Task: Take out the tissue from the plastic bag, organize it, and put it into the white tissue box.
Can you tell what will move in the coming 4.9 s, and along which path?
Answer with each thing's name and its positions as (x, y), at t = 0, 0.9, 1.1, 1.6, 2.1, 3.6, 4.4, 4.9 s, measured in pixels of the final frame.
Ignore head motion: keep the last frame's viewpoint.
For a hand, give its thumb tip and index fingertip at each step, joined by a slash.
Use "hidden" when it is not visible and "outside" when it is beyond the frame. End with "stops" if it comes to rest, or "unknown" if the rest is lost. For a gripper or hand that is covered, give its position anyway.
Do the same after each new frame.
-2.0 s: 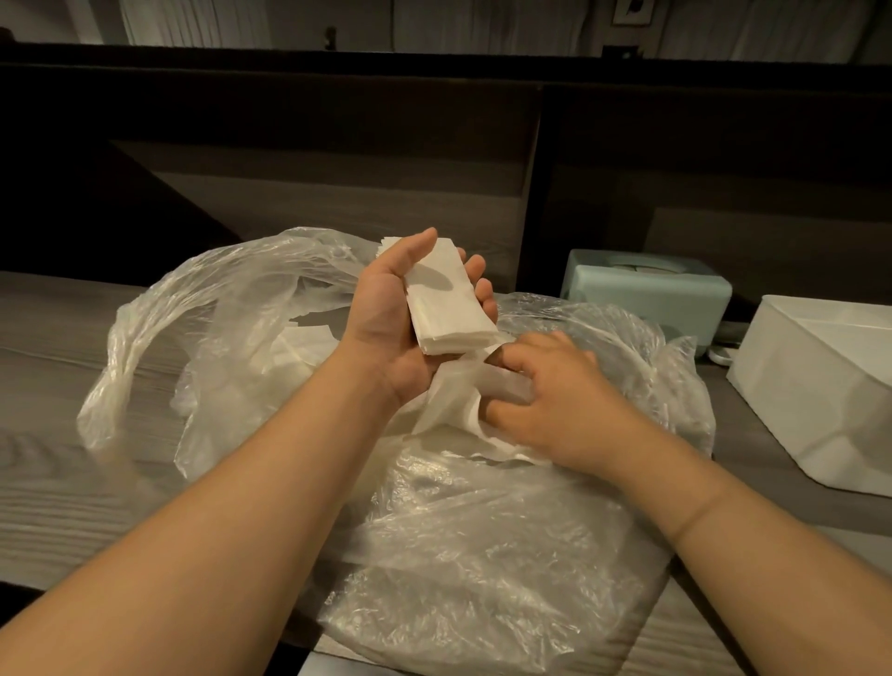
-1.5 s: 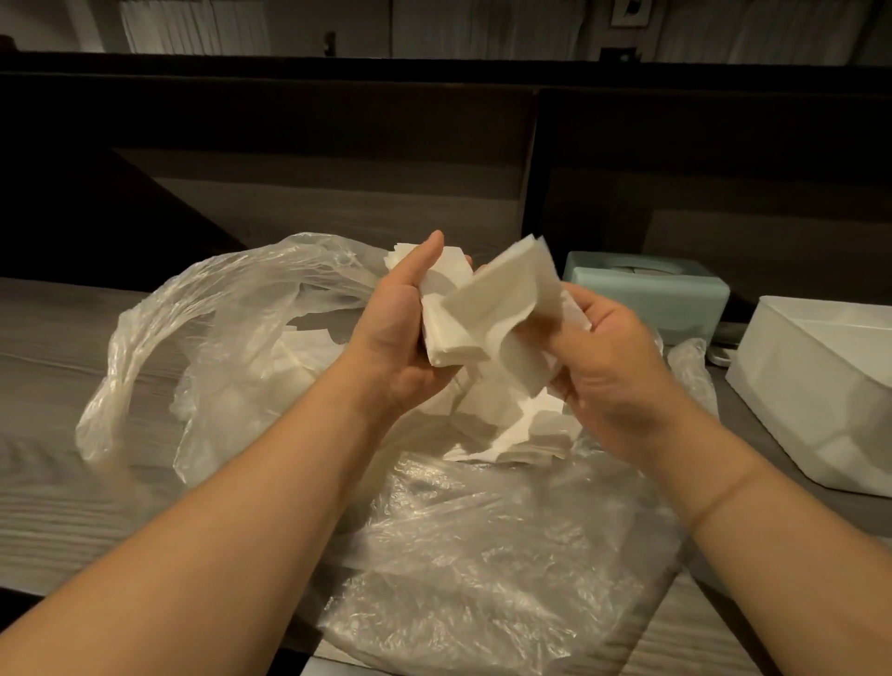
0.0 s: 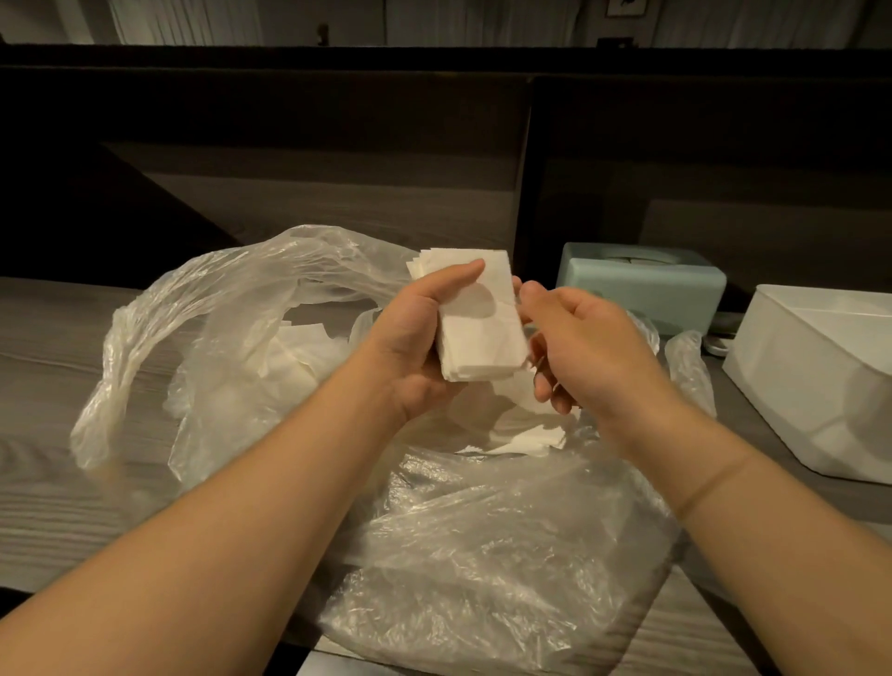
stack of white tissues: (474, 315) (454, 312) (454, 312) (451, 311) (446, 308) (480, 327) (458, 308) (489, 357)
folded white tissue: hidden hidden hidden (493, 381) (499, 384) (484, 327) hidden hidden
folded white tissue: hidden hidden hidden hidden hidden (533, 418) (513, 386) (508, 329)
left hand: (491, 269)/(518, 291) (457, 246)/(490, 280) (457, 250)/(488, 279) (454, 251)/(483, 278) (432, 233)/(484, 280) (495, 247)/(539, 294) (462, 237)/(496, 272) (498, 247)/(574, 321)
right hand: (527, 281)/(509, 319) (499, 385)/(505, 373) (463, 415)/(490, 376) (487, 391)/(496, 389) (501, 392)/(496, 375) (556, 309)/(538, 291) (514, 399)/(511, 406) (535, 300)/(532, 282)

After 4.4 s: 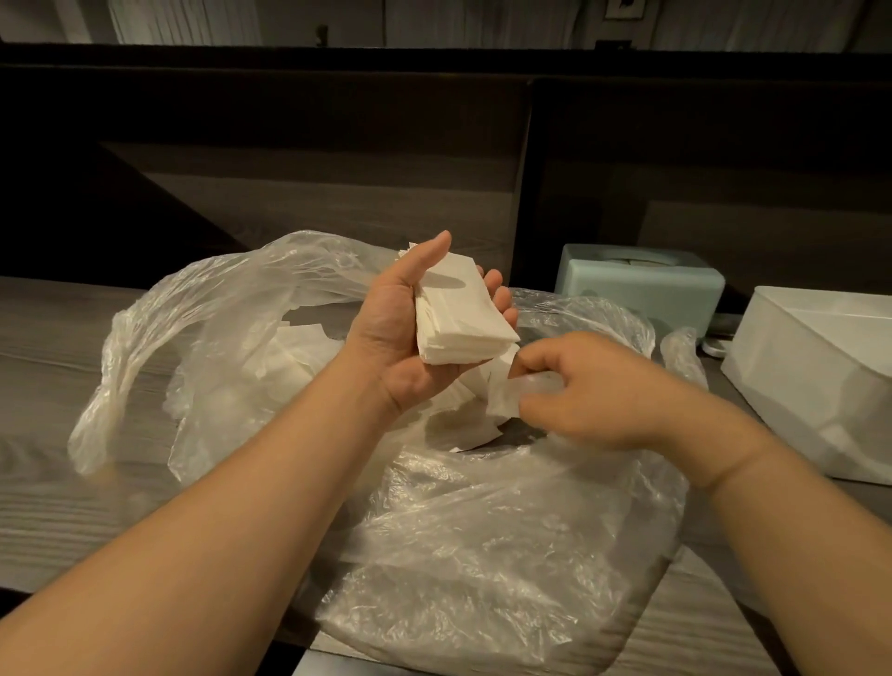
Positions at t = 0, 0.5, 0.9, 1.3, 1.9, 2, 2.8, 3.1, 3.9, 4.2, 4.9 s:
stack of white tissues: (459, 308) (490, 358) (497, 363) (476, 322) (457, 304) (459, 305) (456, 305) (457, 306) (455, 320) (467, 334) (504, 340)
folded white tissue: (513, 386) (508, 330) (508, 357) hidden hidden hidden hidden hidden hidden hidden hidden
folded white tissue: hidden hidden hidden hidden (485, 383) (483, 384) (530, 356) (549, 343) (510, 334) (518, 340) (518, 337)
left hand: (463, 237)/(496, 273) (499, 248)/(574, 321) (518, 261)/(566, 325) (496, 264)/(523, 291) (463, 248)/(486, 270) (462, 250)/(486, 271) (461, 254)/(479, 271) (461, 254)/(482, 272) (477, 241)/(534, 293) (480, 242)/(536, 302) (505, 266)/(546, 302)
right hand: (514, 399)/(511, 407) (535, 301)/(533, 283) (516, 322)/(517, 290) (555, 309)/(547, 294) (466, 403)/(490, 414) (467, 408)/(482, 416) (533, 321)/(534, 325) (561, 300)/(553, 299) (539, 281)/(515, 288) (537, 286)/(531, 279) (546, 282)/(540, 277)

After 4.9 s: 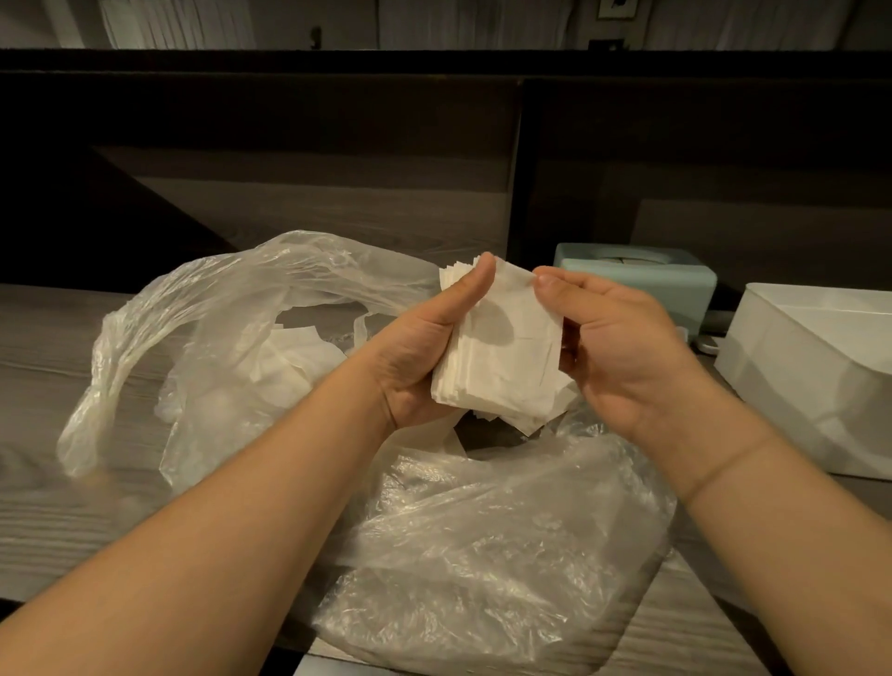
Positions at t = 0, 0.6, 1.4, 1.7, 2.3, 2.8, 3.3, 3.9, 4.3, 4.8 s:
stack of white tissues: (496, 340) (457, 309) (457, 311) (456, 311) (454, 307) (463, 331) (475, 330) (447, 294) (443, 292) (435, 287)
folded white tissue: hidden hidden (509, 390) (501, 390) (538, 335) (527, 325) (481, 325) hidden hidden hidden
folded white tissue: hidden hidden hidden hidden hidden hidden hidden (411, 425) (430, 406) (497, 399)
left hand: (496, 267)/(538, 302) (455, 243)/(493, 275) (460, 249)/(492, 281) (458, 251)/(487, 281) (456, 243)/(488, 271) (496, 266)/(532, 295) (487, 254)/(529, 305) (442, 226)/(483, 260) (437, 228)/(484, 262) (423, 225)/(474, 258)
right hand: (537, 281)/(531, 277) (487, 387)/(510, 363) (478, 405)/(488, 373) (494, 371)/(502, 370) (527, 320)/(529, 336) (525, 288)/(510, 279) (536, 285)/(519, 297) (422, 443)/(405, 415) (456, 391)/(438, 386) (508, 385)/(511, 360)

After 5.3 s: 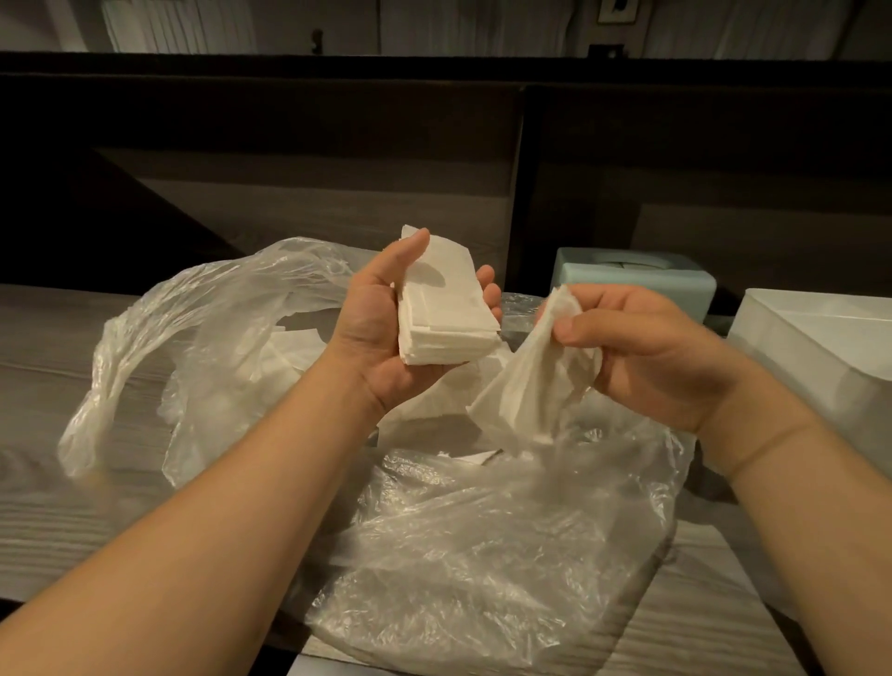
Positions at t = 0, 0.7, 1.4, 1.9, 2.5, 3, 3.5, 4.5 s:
stack of white tissues: (445, 300) (497, 361) (497, 370) (527, 413) (793, 446) (869, 533) (838, 518) (867, 549)
folded white tissue: (539, 371) (512, 350) hidden hidden hidden hidden hidden hidden
left hand: (440, 237)/(479, 268) (505, 270)/(565, 324) (543, 337)/(570, 341) (557, 428)/(616, 395) (784, 466)/(736, 388) outside/(811, 444) outside/(842, 447) (879, 595)/(857, 499)
right hand: (547, 336)/(534, 332) (521, 313)/(526, 287) (512, 306)/(500, 269) (556, 384)/(538, 341) (837, 470)/(850, 423) outside outside/(854, 494) outside

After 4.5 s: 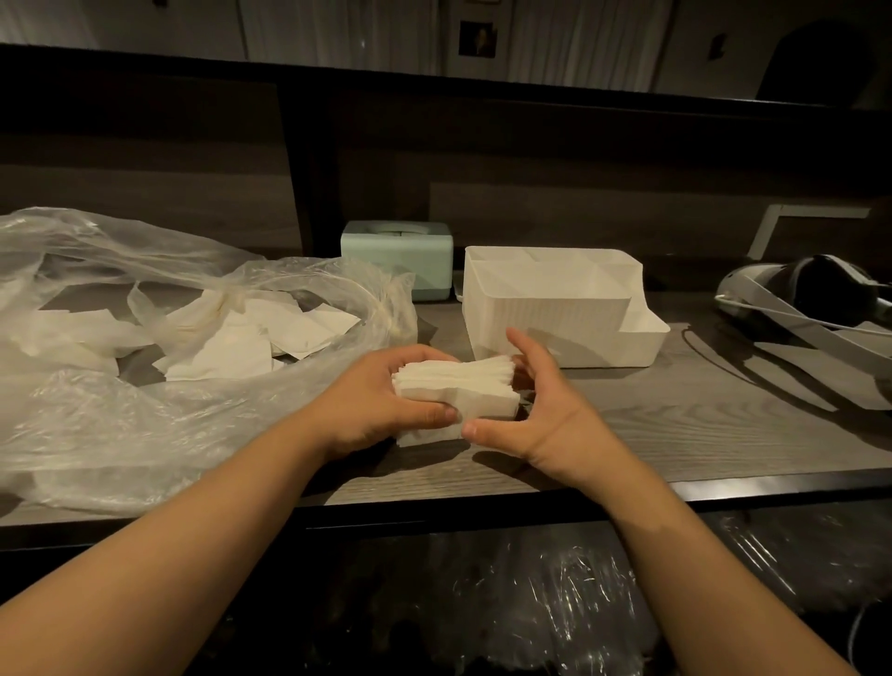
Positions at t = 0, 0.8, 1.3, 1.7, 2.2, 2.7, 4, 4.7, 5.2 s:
stack of white tissues: (456, 394) (452, 399) (443, 350) (461, 380) (459, 377) (462, 382) (474, 352) (533, 239) (540, 226)
left hand: (453, 417)/(457, 368) (450, 424)/(430, 311) (453, 387)/(445, 351) (450, 403)/(427, 320) (455, 416)/(458, 352) (462, 418)/(452, 331) (469, 348)/(461, 331) (522, 242)/(518, 242) (465, 211)/(471, 224)
right hand: (461, 432)/(499, 330) (424, 424)/(405, 350) (437, 339)/(458, 309) (483, 392)/(476, 350) (477, 380)/(479, 359) (476, 418)/(479, 370) (513, 350)/(529, 342) (556, 236)/(554, 232) (540, 211)/(545, 210)

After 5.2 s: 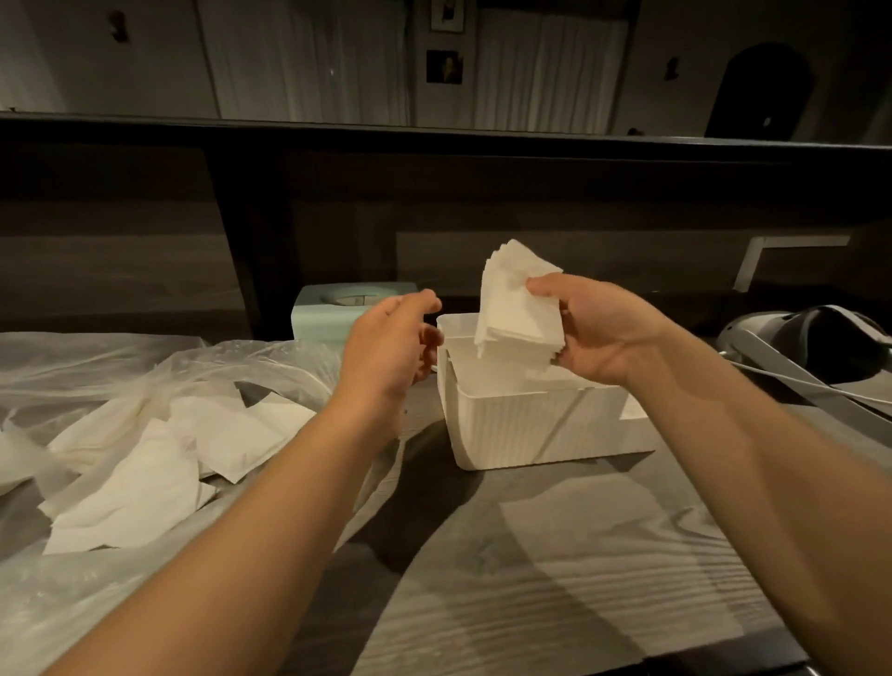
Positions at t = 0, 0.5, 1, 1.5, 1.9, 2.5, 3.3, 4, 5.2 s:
stack of white tissues: (520, 302) (496, 355) (487, 377) (475, 379) (474, 381) hidden hidden hidden hidden
left hand: (431, 293)/(438, 307) (456, 355)/(448, 350) (454, 356)/(449, 357) (455, 358)/(448, 358) (454, 355)/(451, 357) (432, 325)/(440, 339) (111, 404)/(133, 386) (96, 424)/(96, 428) (123, 402)/(147, 402)
right hand: (519, 289)/(525, 282) (490, 345)/(491, 346) (483, 378)/(491, 381) (488, 385)/(507, 380) (477, 384)/(458, 373) (464, 306)/(458, 313) (169, 384)/(169, 395) (170, 440)/(173, 416) (131, 495)/(130, 456)

